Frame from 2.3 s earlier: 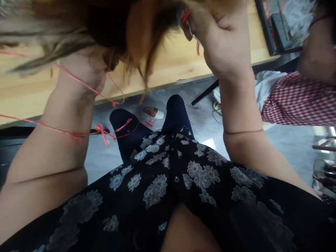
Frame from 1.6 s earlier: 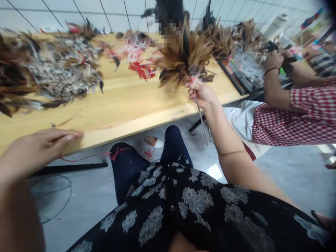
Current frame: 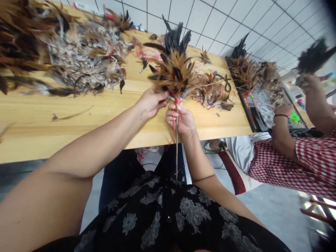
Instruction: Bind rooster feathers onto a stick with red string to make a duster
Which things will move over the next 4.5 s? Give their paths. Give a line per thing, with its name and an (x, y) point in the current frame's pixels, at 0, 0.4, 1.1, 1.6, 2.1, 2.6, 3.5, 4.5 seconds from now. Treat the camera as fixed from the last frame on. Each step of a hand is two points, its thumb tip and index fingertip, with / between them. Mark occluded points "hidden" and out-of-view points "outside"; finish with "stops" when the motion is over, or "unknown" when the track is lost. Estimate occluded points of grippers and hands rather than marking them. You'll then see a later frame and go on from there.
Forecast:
brown feather duster on a stick: (175, 78) (173, 81) (172, 79) (170, 79) (173, 82) (167, 81) (171, 78) hidden
red binding string: (173, 130) (173, 130) (169, 132) (168, 133) (169, 133) (167, 133) (166, 134) (167, 101)
long brown feathers: hidden hidden (156, 80) (153, 74) hidden hidden hidden hidden
left hand: (173, 93)/(168, 92) (173, 95)/(167, 90) (175, 90)/(164, 86) (172, 86)/(157, 81) unknown

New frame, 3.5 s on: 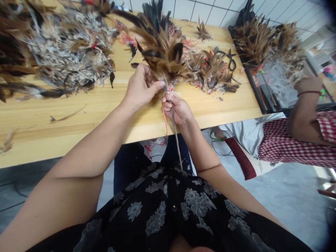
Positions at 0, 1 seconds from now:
red binding string: (166, 125) (161, 89)

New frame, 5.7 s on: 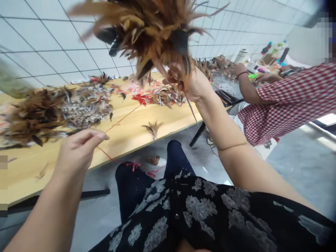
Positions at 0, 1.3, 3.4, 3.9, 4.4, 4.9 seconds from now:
brown feather duster on a stick: (158, 35) (144, 89) (129, 93) (143, 86) (144, 94) (149, 112)
red binding string: (116, 124) (149, 106) (151, 133) (150, 125) (145, 116) (131, 105)
small fan of brown feathers: (153, 130) (138, 99) hidden hidden hidden hidden
left hand: (108, 134)/(108, 138) (148, 102)/(146, 107) unknown
right hand: (169, 60)/(175, 67) (147, 109)/(151, 107) (135, 108)/(141, 114) (145, 103)/(149, 104) (161, 102)/(160, 106) (162, 101)/(165, 110)

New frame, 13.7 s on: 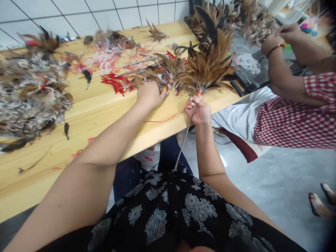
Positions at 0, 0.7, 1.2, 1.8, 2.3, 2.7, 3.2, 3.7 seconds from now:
brown feather duster on a stick: (206, 70) (205, 69) (205, 67) (170, 70) (158, 72) (158, 71) (157, 74) (154, 71)
red binding string: (158, 121) (148, 130) (152, 130) (158, 136) (154, 140) stops
small tuft of brown feathers: (152, 78) (126, 81) (140, 85) (159, 90) (156, 90) (153, 91) hidden hidden
left hand: (167, 93)/(158, 93) (130, 84)/(123, 85) unknown
right hand: (192, 92)/(198, 101) (193, 87)/(196, 100) (191, 86)/(194, 99) (168, 94)/(169, 102) (156, 92)/(161, 106) (154, 95)/(159, 107) stops

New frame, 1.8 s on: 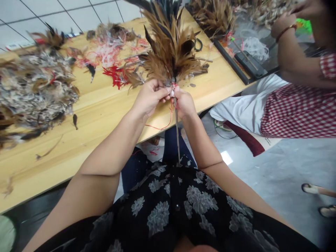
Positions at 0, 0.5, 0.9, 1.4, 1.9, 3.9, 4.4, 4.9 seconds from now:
brown feather duster on a stick: (171, 57) (159, 60) (158, 59) (157, 61) (154, 58) hidden (136, 62) (169, 56)
red binding string: (160, 127) (156, 130) (157, 130) (156, 130) (157, 130) hidden (145, 128) (118, 126)
small tuft of brown feathers: (160, 78) (156, 79) (154, 80) hidden hidden hidden hidden hidden
right hand: (169, 84)/(171, 93) (157, 82)/(162, 96) (155, 85)/(160, 97) stops

